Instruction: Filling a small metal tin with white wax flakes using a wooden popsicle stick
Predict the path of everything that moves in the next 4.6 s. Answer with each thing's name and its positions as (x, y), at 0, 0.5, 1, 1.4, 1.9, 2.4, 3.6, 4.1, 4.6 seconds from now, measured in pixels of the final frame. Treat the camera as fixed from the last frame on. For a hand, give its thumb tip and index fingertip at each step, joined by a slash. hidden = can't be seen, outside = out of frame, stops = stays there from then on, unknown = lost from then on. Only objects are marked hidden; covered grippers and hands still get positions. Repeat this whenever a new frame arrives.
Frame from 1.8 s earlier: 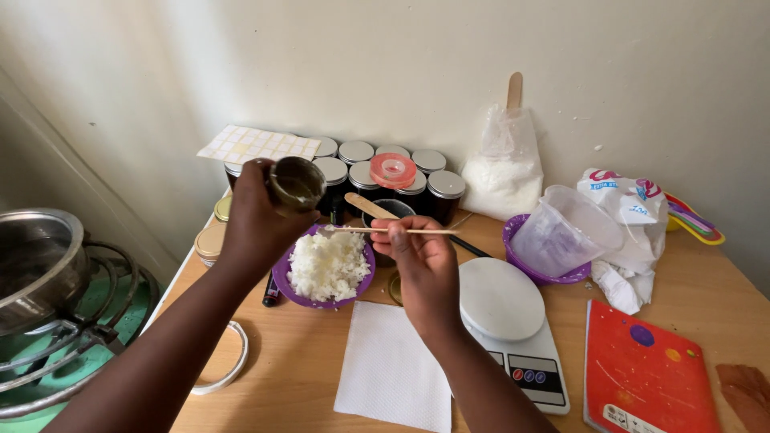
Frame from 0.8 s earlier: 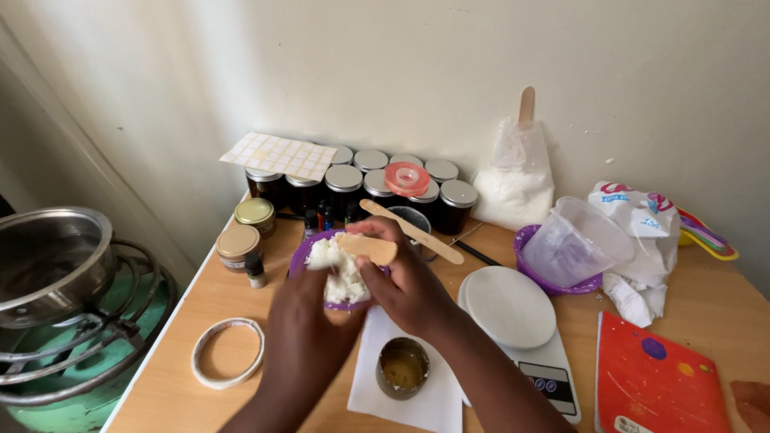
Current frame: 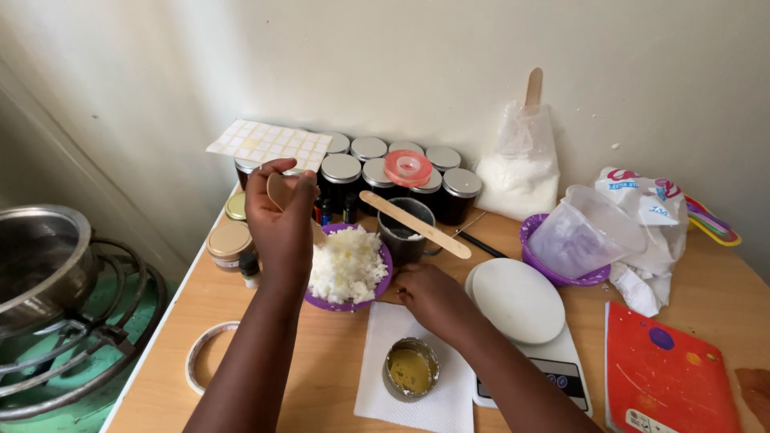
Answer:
wooden popsicle stick: (297, 210) (301, 209) (303, 211) (302, 211) (299, 210) (298, 210) (289, 209) (290, 210) (261, 215)
left hand: (310, 178)/(293, 167) (322, 179)/(308, 167) (328, 180)/(314, 170) (325, 181)/(313, 171) (323, 183)/(312, 173) (318, 179)/(308, 175) (305, 179)/(296, 174) (302, 175)/(299, 170) (229, 163)/(249, 181)
right hand: (400, 295)/(400, 300) (399, 300)/(402, 307) (369, 260)/(368, 257) (365, 262)/(363, 256) (389, 306)/(383, 307) (378, 330)/(361, 320) (361, 321)/(358, 322) (359, 257)/(351, 248) (355, 250)/(346, 239)

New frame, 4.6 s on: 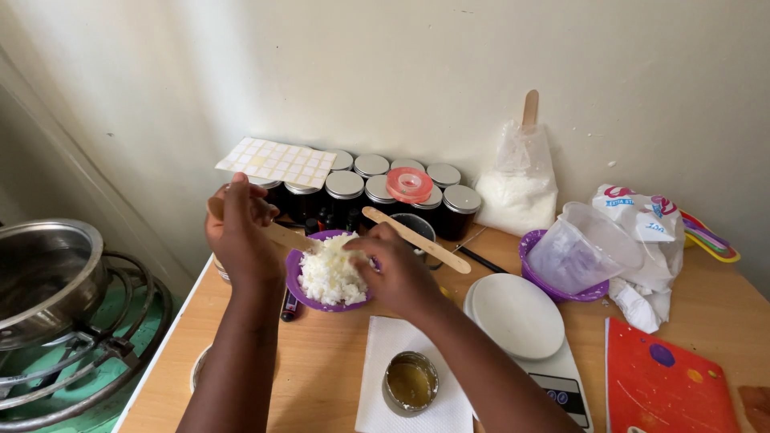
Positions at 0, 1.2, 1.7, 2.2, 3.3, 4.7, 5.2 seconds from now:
wooden popsicle stick: (267, 229) (277, 240) (261, 246) (267, 248) (268, 244) (272, 243) (266, 241)
wooden popsicle stick: (416, 239) (328, 261) (333, 267) (348, 266) (348, 263) (338, 267) (362, 260)
left hand: (238, 179)/(256, 196) (214, 218)/(232, 229) (185, 236)/(202, 256) (185, 238)/(204, 258) (182, 232)/(201, 253) stops
right hand: (356, 263)/(348, 251) (361, 327)/(335, 266) (364, 337)/(340, 272) (376, 335)/(353, 271) (368, 333)/(350, 265) (363, 332)/(345, 267) (380, 318)/(370, 260)

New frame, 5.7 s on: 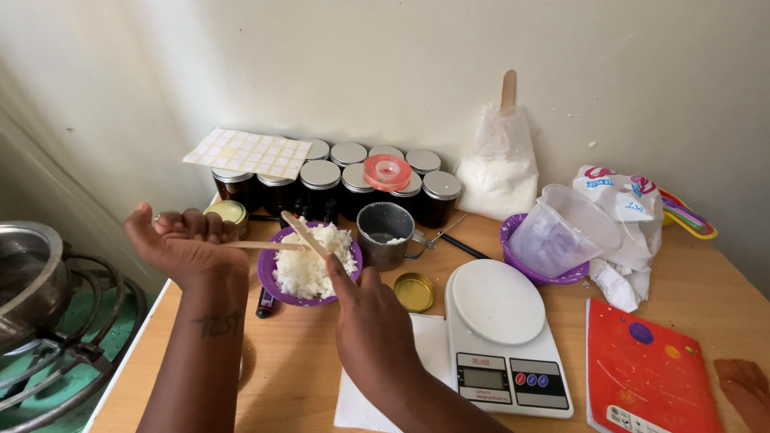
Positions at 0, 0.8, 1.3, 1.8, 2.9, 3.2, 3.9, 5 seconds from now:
wooden popsicle stick: (235, 244) (232, 236) (236, 238) (234, 238) (241, 232) (187, 224) (266, 256) (237, 233)
wooden popsicle stick: (326, 255) (298, 265) (325, 256) (320, 259) (302, 249) (333, 252) (332, 248) (344, 267)
left hand: (150, 204)/(176, 233) (127, 214)/(163, 227) (144, 216)/(175, 231) (150, 215)/(169, 224) (131, 193)/(193, 229) (52, 204)/(122, 225) (191, 244)/(208, 264) (152, 228)/(196, 237)
right hand: (351, 306)/(330, 255) (328, 326)/(305, 263) (341, 312)/(332, 259) (338, 319)/(328, 262) (324, 318)/(311, 253) (348, 305)/(340, 254) (342, 286)/(355, 286) (369, 289)/(387, 313)

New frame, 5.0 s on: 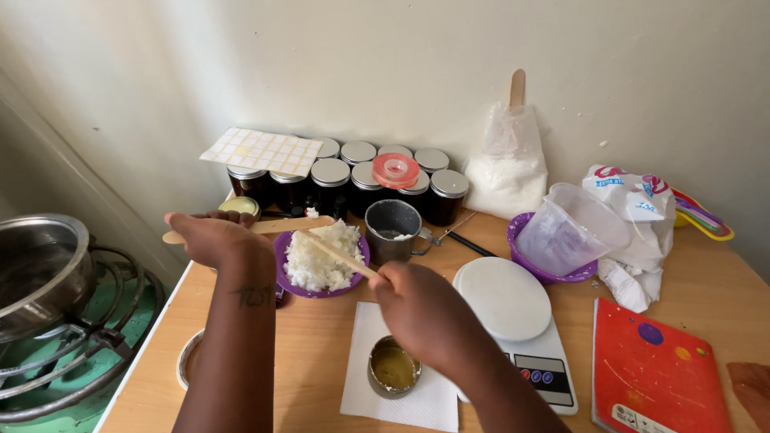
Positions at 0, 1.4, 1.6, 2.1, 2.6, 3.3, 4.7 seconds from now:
wooden popsicle stick: (250, 227) (239, 229) (242, 233) (217, 233) (239, 229) (227, 229) (247, 236)
wooden popsicle stick: (351, 261) (321, 243) (305, 258) (349, 258) (352, 251) (349, 237) (367, 256)
left hand: (172, 221)/(212, 230) (151, 213)/(198, 237) (159, 217)/(202, 240) (127, 206)/(179, 228) (154, 205)/(214, 237) (146, 200)/(207, 233) (169, 203)/(228, 232)
right hand: (375, 282)/(392, 306) (356, 296)/(335, 251) (334, 313)/(318, 258) (368, 291)/(352, 256) (381, 269)/(355, 275) (383, 273)/(362, 243) (391, 264)/(396, 287)

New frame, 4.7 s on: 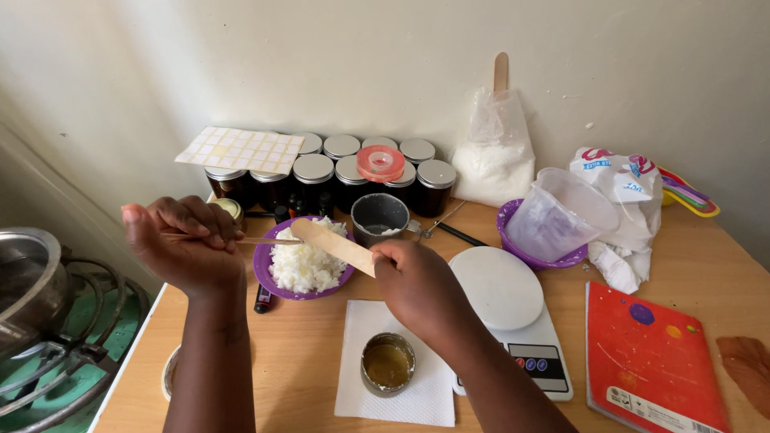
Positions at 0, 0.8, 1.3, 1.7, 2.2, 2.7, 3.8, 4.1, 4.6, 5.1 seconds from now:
wooden popsicle stick: (223, 239) (223, 241) (221, 240) (219, 232) (211, 230) (212, 234) (211, 233) (215, 231) (213, 235) (349, 243)
wooden popsicle stick: (351, 253) (345, 240) (364, 244) (340, 240) (350, 227) (355, 242) (358, 237) (356, 246) (362, 226) (333, 207)
left hand: (134, 210)/(202, 236) (117, 224)/(189, 242) (107, 223)/(190, 242) (110, 220)/(175, 248) (99, 208)/(187, 227) (108, 214)/(200, 240) (94, 208)/(185, 237) (108, 216)/(198, 236) (100, 229)/(181, 239) (325, 287)/(333, 269)
right hand: (377, 260)/(383, 283) (370, 254)/(378, 269) (384, 249)/(384, 260) (353, 249)/(358, 277) (371, 247)/(367, 247) (377, 250)/(365, 239) (381, 249)/(388, 269) (376, 249)/(397, 278) (387, 241)/(392, 262) (353, 236)/(347, 253)

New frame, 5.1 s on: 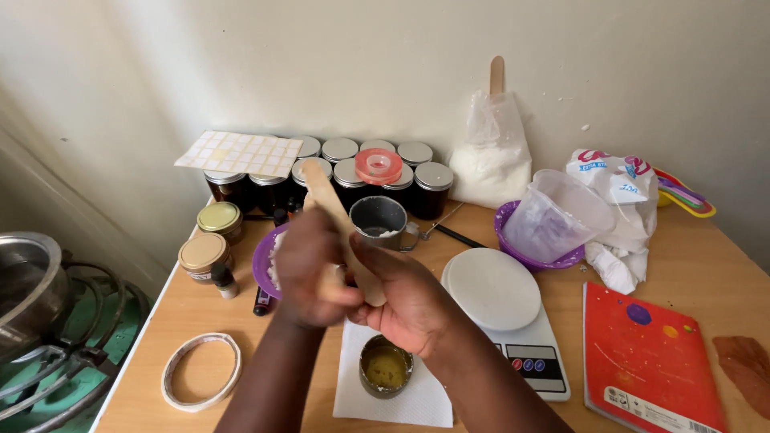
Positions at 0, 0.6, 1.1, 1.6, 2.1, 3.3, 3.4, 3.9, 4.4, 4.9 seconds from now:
small round metal tin: (385, 367) (385, 367) (385, 367) (387, 367) (373, 344) (378, 350) (369, 372) (192, 328) (228, 333) (230, 352)
wooden popsicle stick: (349, 247) (408, 216) (398, 204) (403, 211) stops
wooden popsicle stick: (333, 210) (425, 167) (369, 208) stops
gold tin lid: (409, 290) (409, 290) (409, 290) (409, 290) (410, 282) (390, 296) (398, 292) (267, 411) (249, 430) (234, 432)
left hand: (326, 289)/(334, 272) (401, 298)/(398, 273) (349, 325)/(349, 332) (390, 429)/(383, 310) (384, 385)/(360, 293) (377, 386)/(365, 297) (361, 410)/(364, 305) (199, 359)/(173, 285) (243, 363)/(207, 297) (251, 375)/(217, 296)
right hand: (353, 239)/(347, 256) (410, 219)/(399, 218) (391, 217)/(396, 199) (416, 270)/(438, 267) (402, 302)/(406, 266) (407, 295)/(408, 283) (417, 284)/(411, 273) (252, 411)/(249, 391) outside/(253, 395) (279, 431)/(287, 394)

